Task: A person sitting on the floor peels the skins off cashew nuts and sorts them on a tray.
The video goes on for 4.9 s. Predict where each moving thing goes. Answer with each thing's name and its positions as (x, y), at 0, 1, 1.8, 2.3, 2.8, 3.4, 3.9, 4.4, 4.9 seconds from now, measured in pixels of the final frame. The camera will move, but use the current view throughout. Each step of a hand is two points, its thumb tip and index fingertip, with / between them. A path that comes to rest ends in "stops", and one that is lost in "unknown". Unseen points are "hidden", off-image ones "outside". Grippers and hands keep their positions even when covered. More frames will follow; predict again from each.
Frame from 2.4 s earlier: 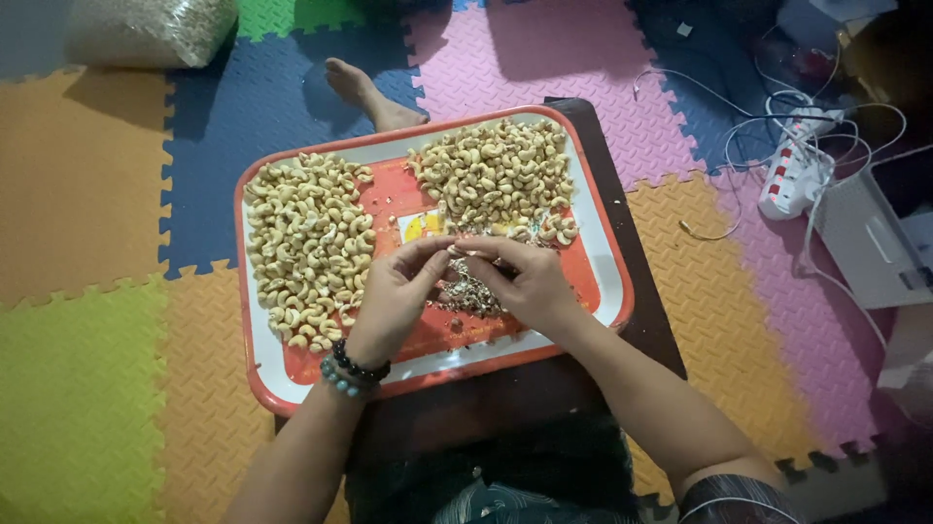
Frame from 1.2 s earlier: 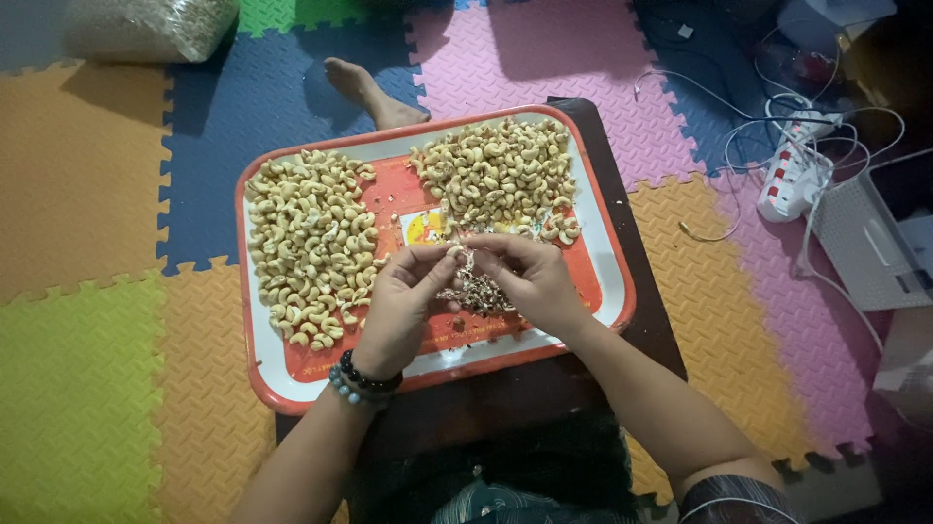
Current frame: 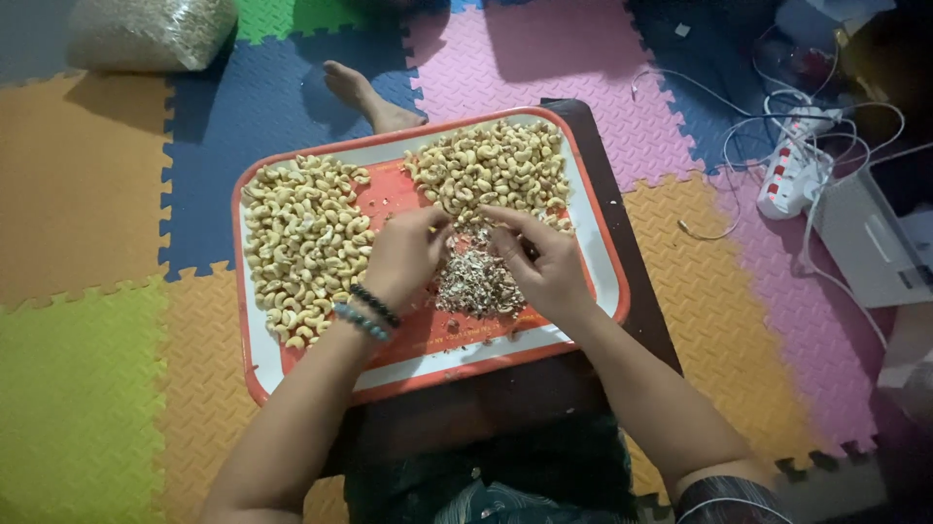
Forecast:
small peeling knife: (525, 245) (492, 271) (508, 270) (498, 274) (512, 268) (499, 263) (500, 270) (503, 263) (495, 274)
cashew nut: (450, 227) (440, 251) (445, 263) (444, 262) (446, 268) (445, 256) (446, 255) (334, 221) (443, 263)
left hand: (454, 232)/(454, 227) (447, 267)/(440, 237) (447, 275)/(443, 247) (451, 277)/(444, 250) (449, 274)/(449, 258) (440, 266)/(445, 246) (444, 265)/(448, 248) (337, 226)/(331, 211) (449, 275)/(443, 250)
right hand: (502, 232)/(483, 212) (456, 265)/(441, 240) (456, 267)/(441, 254) (459, 269)/(449, 249) (461, 268)/(436, 253) (473, 263)/(459, 254) (465, 272)/(453, 259) (474, 254)/(453, 238) (461, 268)/(444, 246)

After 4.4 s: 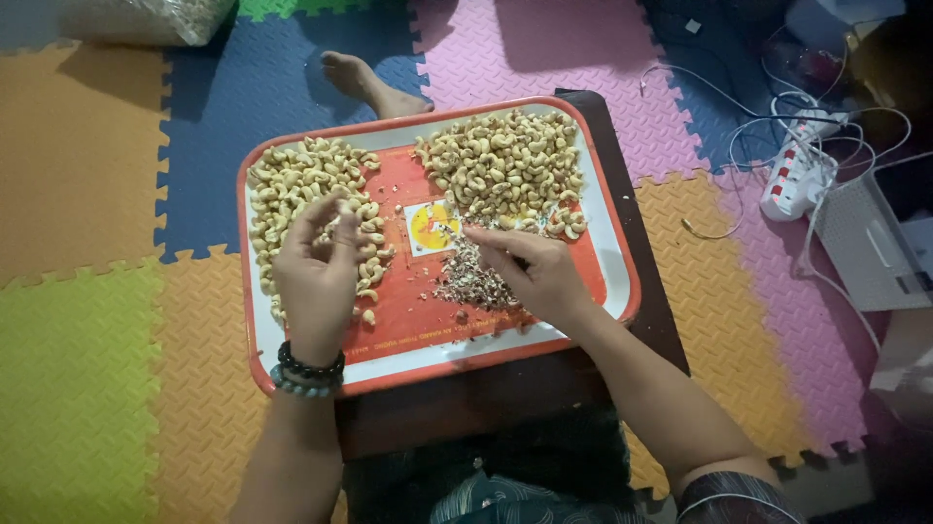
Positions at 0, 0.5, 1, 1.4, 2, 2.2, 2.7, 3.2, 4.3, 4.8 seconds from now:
small peeling knife: (516, 256) (508, 267) (522, 264) (514, 260) (539, 243) (540, 240) (513, 255) (505, 263) stops
cashew nut: (344, 208) (454, 255) (458, 256) (449, 249) hidden hidden hidden hidden hidden hidden
cashew nut: hidden hidden hidden hidden hidden (450, 191) (462, 230) (452, 242) (452, 250) (453, 252)
left hand: (348, 213)/(341, 198) (459, 267)/(453, 241) (460, 263)/(458, 247) (438, 244)/(452, 253) (445, 204)/(440, 194) (451, 204)/(447, 194) (456, 234)/(456, 223) (453, 259)/(448, 224) (454, 265)/(450, 234) (456, 265)/(454, 237)
right hand: (487, 246)/(467, 229) (474, 260)/(457, 237) (476, 258)/(455, 247) (483, 248)/(465, 232) (509, 222)/(497, 207) (510, 220)/(498, 204) (483, 252)/(471, 230) (470, 260)/(460, 235) (470, 265)/(456, 239) (471, 267)/(457, 243)

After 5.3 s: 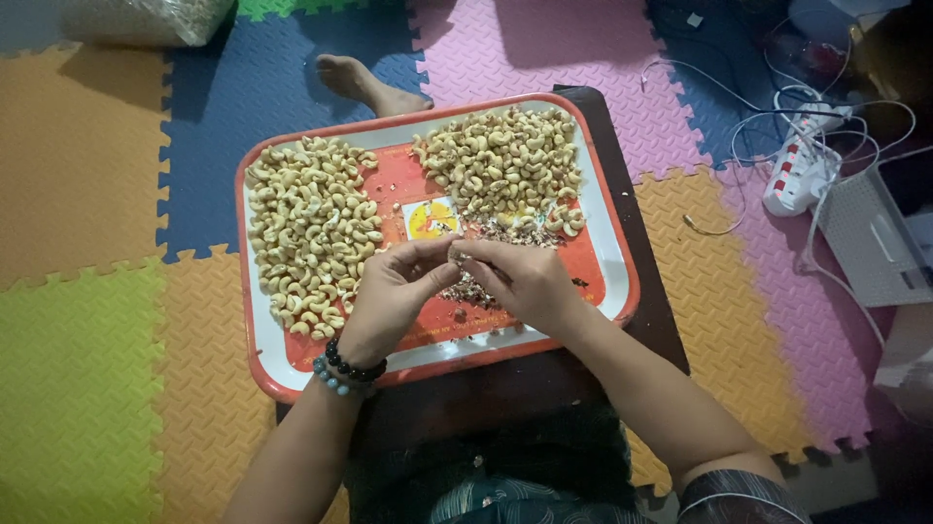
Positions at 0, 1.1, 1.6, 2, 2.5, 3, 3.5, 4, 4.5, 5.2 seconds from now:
left hand: (457, 267)/(455, 242) (452, 259)/(452, 234) (438, 247)/(444, 231) (454, 265)/(449, 229) (459, 269)/(453, 235) (457, 267)/(453, 236) (455, 265)/(452, 244) (461, 266)/(457, 238) (449, 255)/(452, 234) (437, 252)/(455, 239)
right hand: (468, 262)/(455, 246) (470, 256)/(457, 239) (471, 254)/(459, 240) (470, 256)/(458, 239) (469, 260)/(457, 237) (469, 260)/(456, 238) (470, 257)/(448, 242) (469, 261)/(454, 243) (471, 257)/(456, 235) (489, 234)/(476, 222)

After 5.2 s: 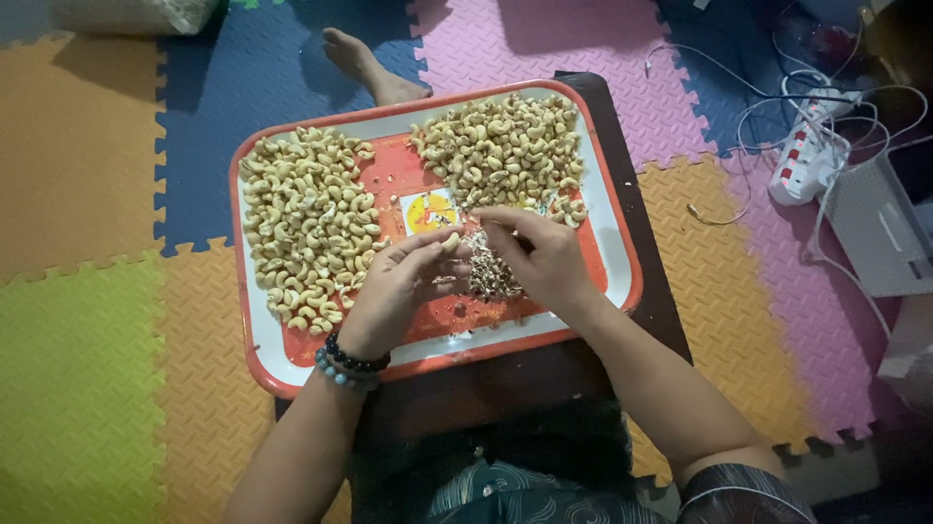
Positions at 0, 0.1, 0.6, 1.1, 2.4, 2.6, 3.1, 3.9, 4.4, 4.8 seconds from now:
small peeling knife: (520, 240) (524, 238) (535, 231) (538, 232) (515, 250) (514, 250) (529, 244) (514, 251) stops
cashew nut: hidden hidden hidden (405, 150) (460, 233) stops
left hand: (437, 243)/(456, 230) (435, 240)/(456, 228) (397, 164)/(417, 140) (405, 158)/(414, 165) (458, 244)/(456, 223) (459, 247)/(457, 227) (463, 247)/(457, 232) (463, 245)/(457, 229) (459, 238)/(459, 220) (456, 241)/(456, 219)
right hand: (489, 225)/(477, 213) (494, 224)/(481, 209) (502, 213)/(494, 199) (499, 210)/(490, 200) (477, 242)/(464, 218) (473, 245)/(462, 220) (479, 237)/(462, 220) (476, 247)/(461, 221) (479, 240)/(465, 217) (474, 243)/(459, 221)

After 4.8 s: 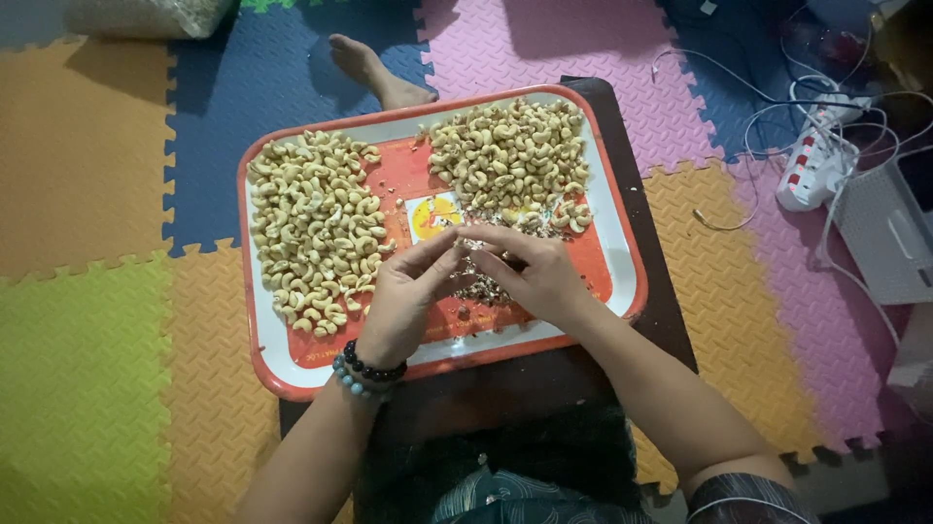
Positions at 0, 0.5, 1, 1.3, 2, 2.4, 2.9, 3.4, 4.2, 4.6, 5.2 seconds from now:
small peeling knife: (513, 259) (526, 258) (523, 257) (521, 260) (521, 259) (521, 257) (530, 251) (529, 249) (530, 248) (537, 249) (519, 256)
cashew nut: (459, 242) (462, 247) (463, 245) (465, 247) (451, 243) (437, 239) hidden hidden hidden hidden hidden
cashew nut: hidden hidden hidden hidden hidden hidden hidden hidden (426, 130) (420, 143) (462, 228)
left hand: (457, 251)/(457, 229) (457, 259)/(457, 243) (461, 259)/(461, 245) (463, 259)/(461, 244) (455, 255)/(460, 237) (437, 242)/(444, 224) (407, 146)/(411, 138) (403, 159)/(407, 134) (426, 156)/(431, 130) (426, 169)/(418, 153) (454, 231)/(462, 221)
right hand: (474, 254)/(460, 232) (476, 249)/(454, 232) (484, 246)/(465, 227) (480, 254)/(461, 237) (484, 241)/(467, 226) (486, 245)/(470, 232) (494, 232)/(477, 221) (494, 231)/(480, 215) (491, 231)/(478, 219) (497, 231)/(483, 218) (485, 244)/(470, 215)

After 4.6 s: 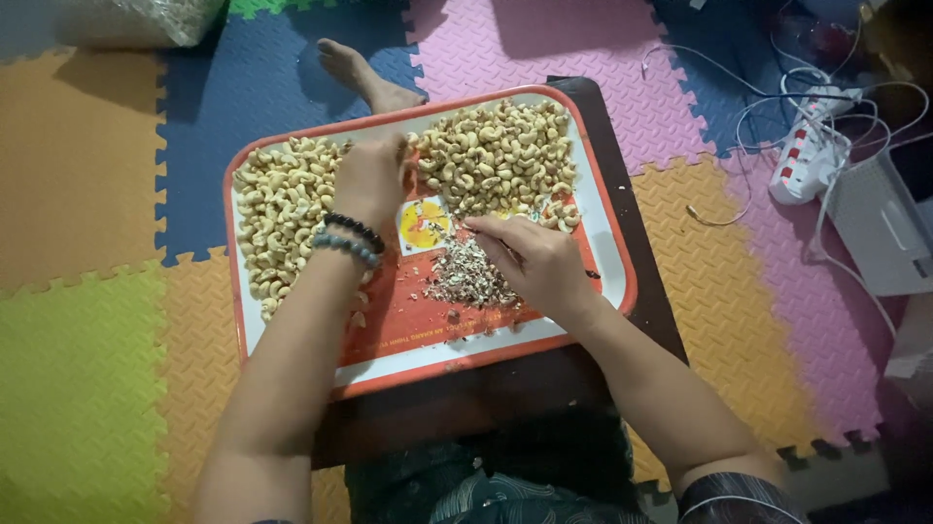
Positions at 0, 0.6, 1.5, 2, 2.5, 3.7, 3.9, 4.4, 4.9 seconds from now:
small peeling knife: (520, 249) (504, 256) (496, 260) (501, 259) (497, 260) stops
cashew nut: (407, 144) (446, 229) (434, 238) (437, 241) (438, 233) (443, 240) (439, 239) stops
left hand: (413, 170)/(405, 154) (438, 233)/(447, 222) (423, 231)/(429, 228) (424, 235)/(431, 236) (437, 249)/(434, 221) (447, 256)/(438, 230) (445, 256)/(436, 232) (438, 250)/(441, 232) (429, 241)/(436, 228)
right hand: (480, 231)/(466, 219) (469, 245)/(453, 216) (460, 253)/(444, 234) (464, 248)/(445, 238) (464, 248)/(448, 231) (462, 248)/(444, 236) (456, 253)/(441, 239) (462, 246)/(447, 226) (458, 251)/(442, 227)

